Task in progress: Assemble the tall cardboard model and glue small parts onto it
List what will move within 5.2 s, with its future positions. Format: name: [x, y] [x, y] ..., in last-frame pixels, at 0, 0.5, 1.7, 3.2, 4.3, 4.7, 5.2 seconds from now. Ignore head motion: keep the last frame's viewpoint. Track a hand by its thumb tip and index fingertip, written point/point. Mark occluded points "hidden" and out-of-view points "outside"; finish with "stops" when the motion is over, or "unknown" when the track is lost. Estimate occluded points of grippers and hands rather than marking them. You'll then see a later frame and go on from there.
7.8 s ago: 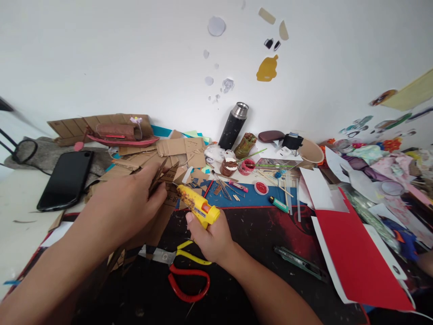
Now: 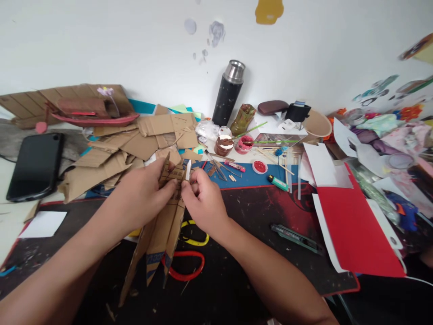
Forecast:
brown cardboard model with pointed flaps: [162, 226] [164, 228] [162, 232] [157, 239] stops

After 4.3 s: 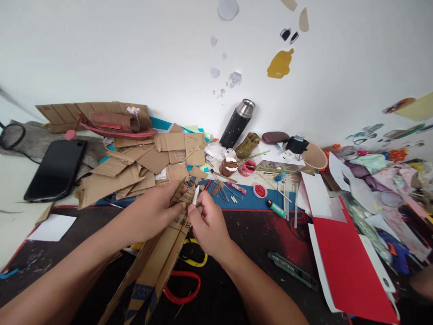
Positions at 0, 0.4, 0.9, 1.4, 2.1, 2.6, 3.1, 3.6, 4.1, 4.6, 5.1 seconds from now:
right hand: [185, 208]/[195, 212] [185, 207]/[194, 211] [186, 208]/[194, 211] [186, 207]/[193, 211] [188, 206]/[196, 210] [188, 205]/[198, 209] [189, 204]/[195, 207] [189, 204]/[193, 207] [188, 205]/[196, 208] [184, 210]/[189, 204] [182, 212]/[186, 202]

